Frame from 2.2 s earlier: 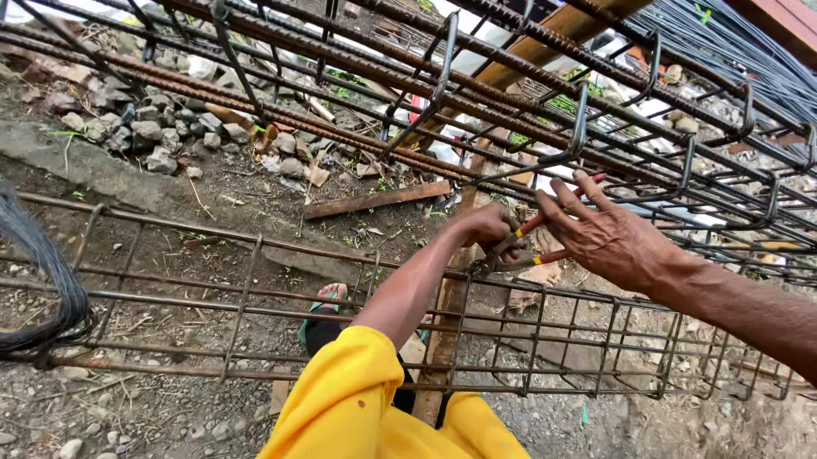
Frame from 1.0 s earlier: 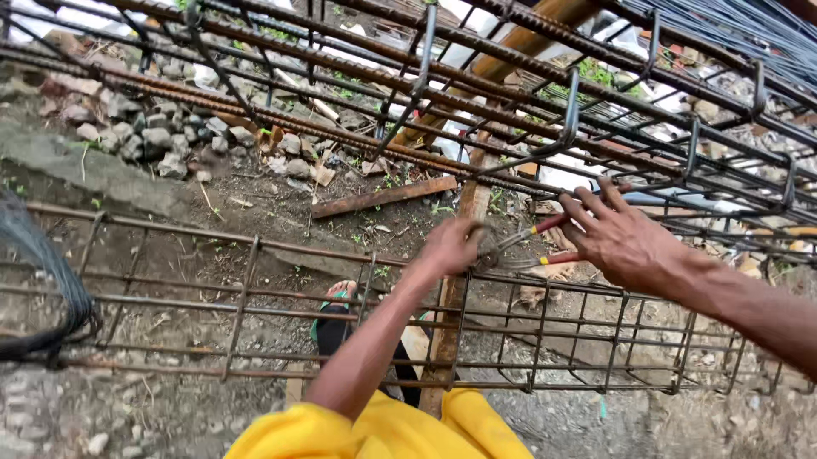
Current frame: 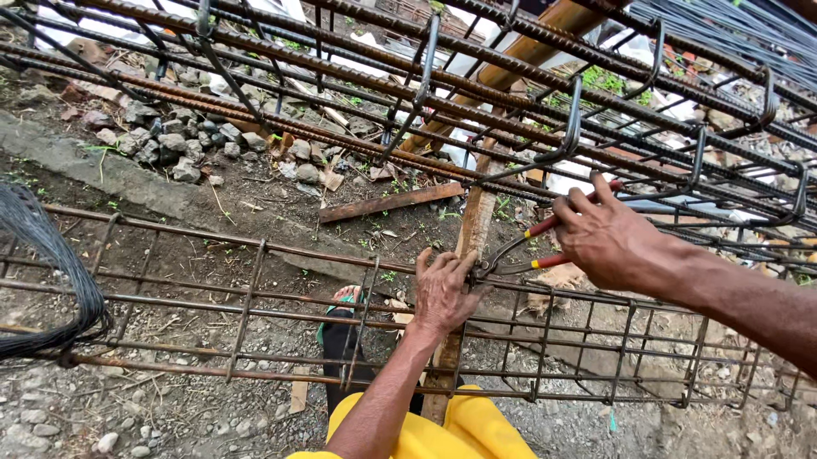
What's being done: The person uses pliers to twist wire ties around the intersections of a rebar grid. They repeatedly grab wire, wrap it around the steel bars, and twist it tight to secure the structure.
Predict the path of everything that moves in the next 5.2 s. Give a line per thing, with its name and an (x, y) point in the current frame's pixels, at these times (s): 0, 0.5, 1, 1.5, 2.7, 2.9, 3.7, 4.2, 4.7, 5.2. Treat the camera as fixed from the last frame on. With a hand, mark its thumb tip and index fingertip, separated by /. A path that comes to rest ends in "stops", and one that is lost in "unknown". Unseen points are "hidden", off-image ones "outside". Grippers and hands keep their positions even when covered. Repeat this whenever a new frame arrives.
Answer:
red-handled pliers: (532, 249) (526, 245) (532, 258) (553, 271) (547, 270) (547, 275) (550, 265) (560, 267) (575, 366) outside
left hand: (488, 286)/(476, 253) (484, 287)/(475, 264) (505, 293)/(485, 257) (511, 309)/(536, 250) (545, 279)/(552, 246) (530, 298)/(553, 240) (529, 279)/(550, 244) (557, 271)/(557, 249) (577, 363)/(572, 353) outside
right hand: (589, 247)/(571, 236) (575, 243)/(565, 240) (574, 247)/(577, 246) (601, 276)/(608, 290) (570, 287)/(550, 248) (577, 278)/(567, 258) (598, 264)/(570, 245) (577, 276)/(590, 249) (599, 382)/(589, 358) outside

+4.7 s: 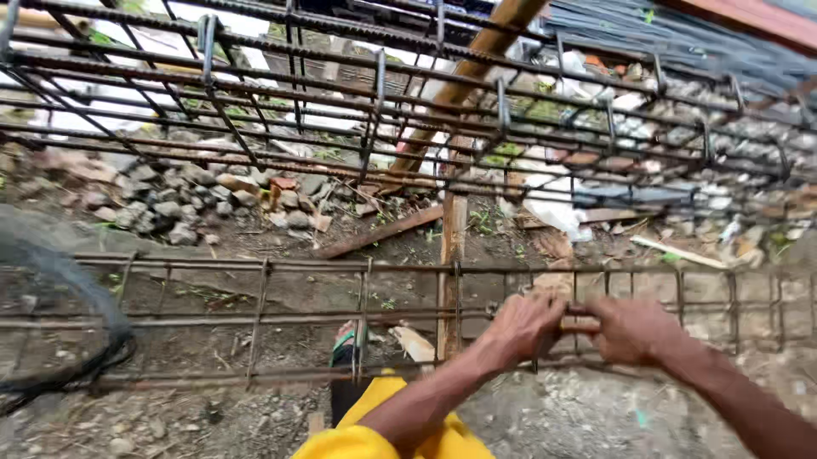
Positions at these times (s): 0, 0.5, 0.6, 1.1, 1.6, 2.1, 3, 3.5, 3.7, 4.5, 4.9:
red-handled pliers: (562, 320) outside outside outside outside (465, 421) outside outside outside outside outside
left hand: (561, 315)/(556, 307) outside outside outside outside outside outside (268, 365)/(244, 379) (263, 357)/(245, 382) (170, 401)/(167, 384) (79, 359)/(81, 340)
right hand: (585, 329)/(574, 313) outside outside outside outside (464, 422)/(448, 420) outside outside outside outside outside

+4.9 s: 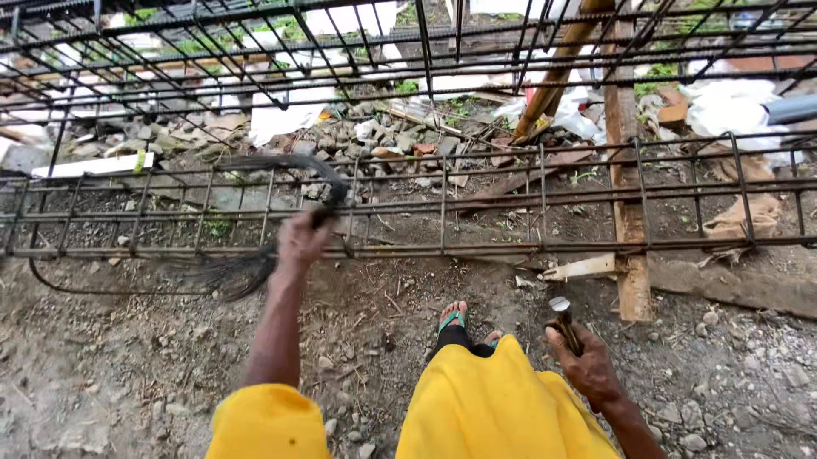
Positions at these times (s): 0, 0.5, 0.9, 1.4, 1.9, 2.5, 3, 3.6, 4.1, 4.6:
red-handled pliers: (568, 333) (529, 326) (492, 286) (464, 277) (463, 265) (460, 263) (460, 282) (457, 283) (458, 283) (441, 271)
left hand: (339, 224)/(336, 215) (367, 248)/(345, 220) (393, 243)/(374, 218) (442, 235)/(440, 228) (430, 226)/(430, 221) (430, 231)/(434, 238) (441, 257)/(446, 253) (448, 239)/(438, 241) (446, 246)/(437, 259) (447, 249)/(442, 254)
right hand: (549, 335)/(546, 335) (506, 327)/(506, 323) (477, 288)/(475, 289) (453, 274)/(452, 262) (452, 261)/(451, 262) (445, 255)/(444, 257) (444, 273)/(445, 270) (440, 268)/(442, 274) (434, 266)/(441, 269) (429, 259)/(444, 265)

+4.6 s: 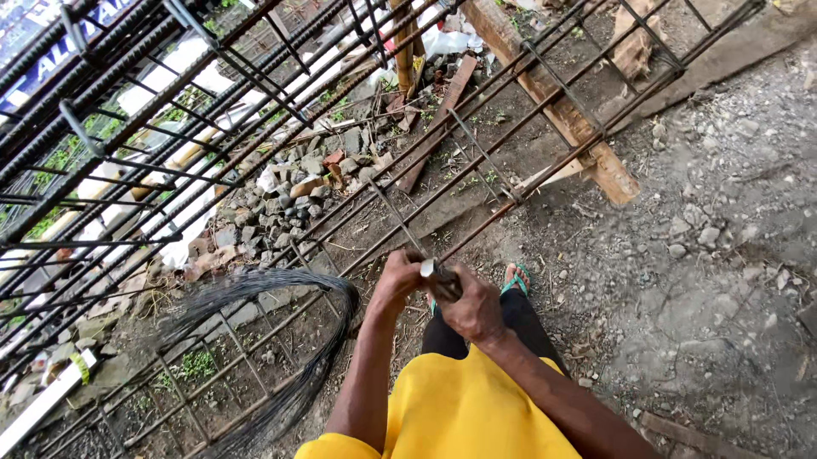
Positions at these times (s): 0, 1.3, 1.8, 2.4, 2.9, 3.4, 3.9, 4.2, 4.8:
red-handled pliers: (446, 289) (461, 328) (478, 339) (476, 338) (470, 326) (485, 334) (487, 324) (491, 330) (577, 267)
thin strand of tie wire: (420, 261) (424, 263) (442, 294) (440, 290) hidden hidden hidden hidden (530, 218)
left hand: (435, 264)/(433, 270) (437, 263)/(431, 271) (437, 304)/(430, 292) (437, 303)/(438, 301) (476, 290)/(458, 297) (456, 272)/(464, 282) (473, 271)/(478, 292) (478, 278)/(476, 297) (549, 233)/(548, 219)
right hand: (428, 287)/(444, 282) (446, 310)/(437, 311) (457, 332)/(454, 320) (459, 338)/(456, 318) (457, 329)/(452, 329) (503, 367)/(479, 337) (497, 362)/(488, 350) (487, 368)/(496, 359) (578, 295)/(563, 296)

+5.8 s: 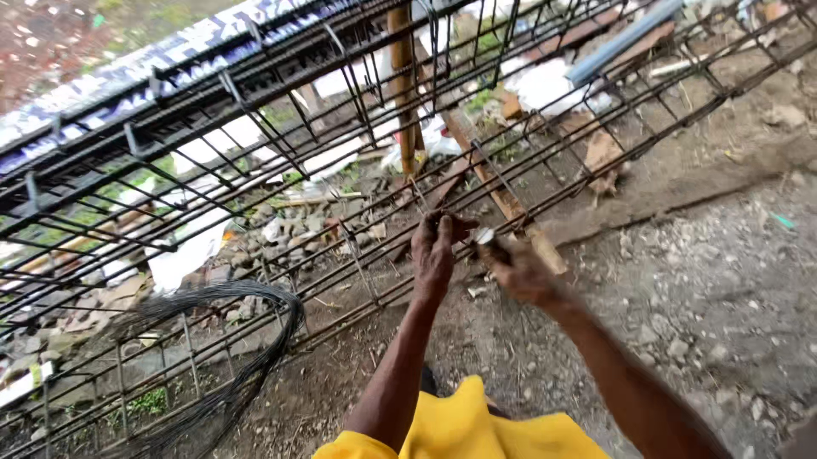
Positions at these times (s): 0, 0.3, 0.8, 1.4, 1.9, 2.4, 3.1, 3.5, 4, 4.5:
red-handled pliers: (503, 260) (492, 305) (505, 322) (485, 275) (482, 272) (483, 271) (486, 286) (488, 282) (486, 283) (477, 276)
thin strand of tie wire: (460, 236) (449, 261) (446, 266) (447, 260) (450, 257) stops
left hand: (445, 216)/(455, 219) (430, 240)/(439, 239) (438, 248)/(445, 251) (433, 251)/(439, 248) (431, 258)/(439, 260) (442, 258)/(449, 261) (459, 254)/(449, 250) (457, 252)/(440, 247) (460, 239)/(446, 255) (456, 249)/(454, 267)
right hand: (483, 271)/(485, 251) (470, 287)/(470, 283) (483, 304)/(476, 305) (468, 269)/(467, 271) (463, 267)/(465, 271) (460, 266)/(466, 276) (458, 270)/(459, 278) (462, 271)/(461, 277) (460, 264)/(461, 276) (457, 266)/(461, 267)

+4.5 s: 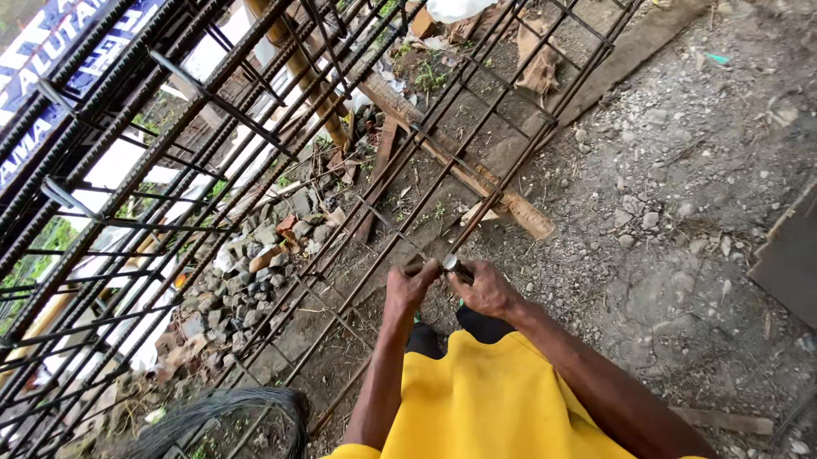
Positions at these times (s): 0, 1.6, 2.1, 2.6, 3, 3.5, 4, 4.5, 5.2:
red-handled pliers: (467, 278) (505, 327) (497, 326) (505, 328) (497, 316) (495, 314) (494, 323) (517, 291) (535, 218)
thin strand of tie wire: (434, 266) (435, 267) (443, 280) (447, 281) hidden hidden hidden (475, 241) (453, 263)
left hand: (435, 260)/(439, 276) (442, 264)/(436, 276) (448, 309)/(448, 301) (461, 302)/(467, 299) (468, 264)/(476, 280) (484, 270)/(484, 279) (486, 273)/(481, 297) (485, 254)/(497, 251) (432, 261)/(426, 247)
right hand: (442, 277)/(446, 273) (484, 291)/(472, 290) (495, 330)/(482, 315) (488, 334)/(487, 327) (498, 329)/(517, 331) (496, 334)/(501, 301) (492, 355)/(510, 352) (508, 300)/(512, 312) (533, 243)/(513, 222)

